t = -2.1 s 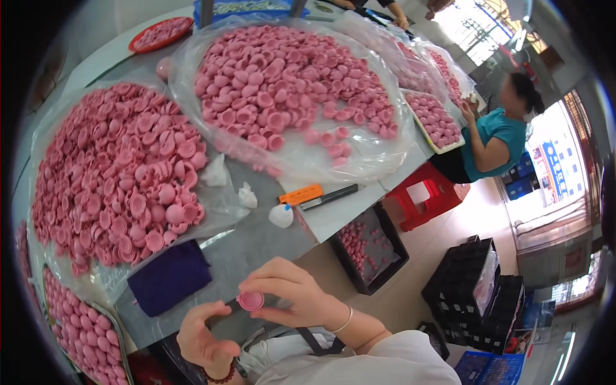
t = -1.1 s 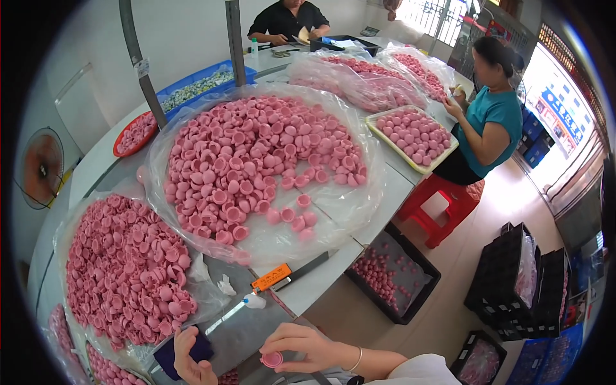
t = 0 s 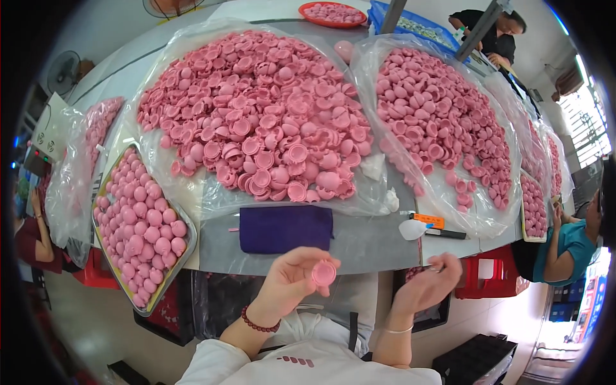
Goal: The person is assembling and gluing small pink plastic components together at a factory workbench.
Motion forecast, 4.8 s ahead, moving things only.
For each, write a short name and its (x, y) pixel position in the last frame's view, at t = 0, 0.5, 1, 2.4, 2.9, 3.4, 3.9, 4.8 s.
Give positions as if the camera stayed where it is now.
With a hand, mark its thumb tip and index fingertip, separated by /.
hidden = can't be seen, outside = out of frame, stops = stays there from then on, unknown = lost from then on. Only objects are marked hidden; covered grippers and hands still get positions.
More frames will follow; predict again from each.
pink plastic half-shell: (323, 273) (332, 263) (346, 271) (350, 280) (351, 281) (349, 277) (341, 289) (328, 281)
white glue bottle with blue nozzle: (413, 229) (438, 239) (420, 265) (405, 293) (406, 293) (406, 289) (386, 220) (384, 223)
left hand: (312, 284)/(325, 255) (325, 278)/(322, 246) (337, 290)/(341, 254) (345, 308)/(343, 266) (346, 310)/(346, 267) (351, 299)/(347, 266) (324, 304)/(339, 272) (305, 284)/(330, 266)
right hand: (418, 271)/(444, 255) (438, 238)/(447, 227) (441, 281)/(426, 255) (418, 336)/(399, 279) (416, 337)/(403, 277) (413, 332)/(404, 272) (384, 230)/(398, 209) (448, 182)/(451, 170)

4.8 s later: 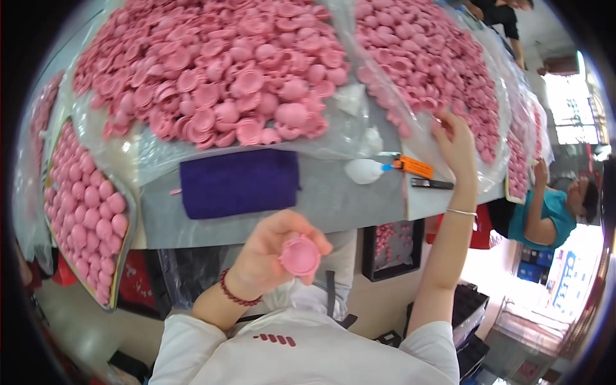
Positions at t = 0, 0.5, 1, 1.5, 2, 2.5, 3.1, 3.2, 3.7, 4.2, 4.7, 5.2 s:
pink plastic half-shell: (300, 257) (316, 263) (319, 239) (335, 253) (343, 252) (346, 247) (327, 245) (322, 241) (305, 231) (144, 221) hidden hidden
pink plastic domed half-shell: hidden (447, 127) (353, 206) (344, 253) (353, 253) (353, 247) (332, 245) (327, 242) (307, 231) (147, 222) hidden hidden
left hand: (270, 266)/(301, 234) (291, 283)/(320, 233) (313, 264)/(306, 212) (338, 277)/(337, 233) (343, 274)/(344, 235) (348, 280)/(348, 232) (338, 284)/(333, 229) (333, 280)/(327, 227) (296, 246)/(306, 216) (157, 229)/(147, 201) (70, 206)/(59, 199) (68, 221)/(54, 208)
right hand: (437, 128)/(440, 115) (444, 135)/(452, 121) (359, 220)/(359, 196) (343, 259)/(359, 250) (351, 260)/(364, 250) (352, 262)/(362, 250) (369, 250)/(378, 239) (374, 240)/(380, 228) (392, 213)/(386, 207) (382, 207)/(383, 194) (373, 205)/(371, 195) (375, 206)/(368, 199)

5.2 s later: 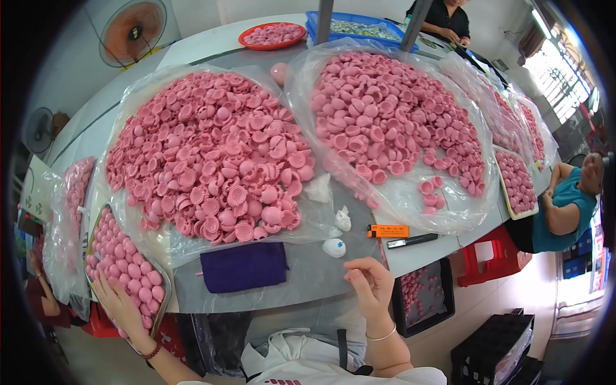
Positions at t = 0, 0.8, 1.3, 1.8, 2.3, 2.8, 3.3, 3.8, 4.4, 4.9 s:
pink plastic half-shell: hidden (212, 224) (218, 227) (274, 312) (312, 336) (302, 339) (291, 339) (284, 336) (283, 340) (294, 344)
left hand: (114, 281)/(100, 268) (218, 235)/(210, 219) (227, 233)/(215, 233) (297, 328)/(290, 312) (322, 351)/(326, 339) (312, 351)/(316, 342) (298, 346)/(305, 338) (289, 341)/(296, 334) (286, 340)/(293, 335) (300, 347)/(303, 343)
right hand: (354, 271)/(347, 267) (360, 271)/(355, 267) (360, 270)/(355, 267) (360, 268)/(355, 262) (380, 259)/(385, 246) (535, 229)/(533, 231) (557, 216)/(554, 219) (554, 222)/(552, 223) (539, 170)/(543, 179) (344, 302)/(342, 307)

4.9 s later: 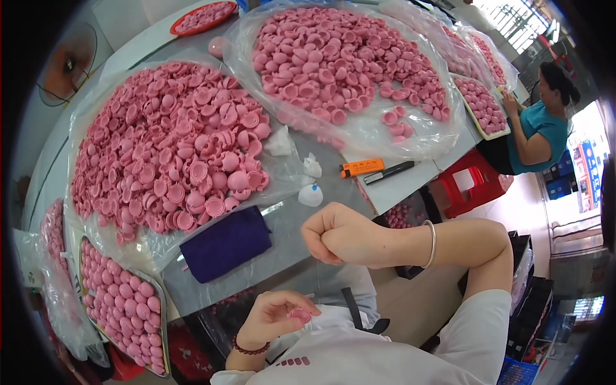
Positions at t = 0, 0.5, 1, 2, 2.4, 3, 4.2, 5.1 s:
pink plastic half-shell: (299, 316) (252, 309) hidden hidden hidden hidden hidden (218, 280)
folded purple cloth: (225, 244) (225, 244) (225, 244) (231, 255) (228, 254) (225, 254) (220, 253) (231, 251)
left hand: (306, 317)/(308, 312) (275, 315)/(276, 304) (266, 254)/(252, 243) (285, 266)/(272, 256) (272, 269)/(258, 260) (280, 264)/(265, 258) (271, 255)/(256, 255) (230, 259)/(234, 255)
right hand: (334, 255)/(333, 260) (300, 251)/(294, 263) (267, 214)/(262, 221) (251, 204)/(244, 210) (254, 202)/(244, 208) (244, 208)/(236, 215) (249, 208)/(242, 214) (381, 304)/(386, 264)

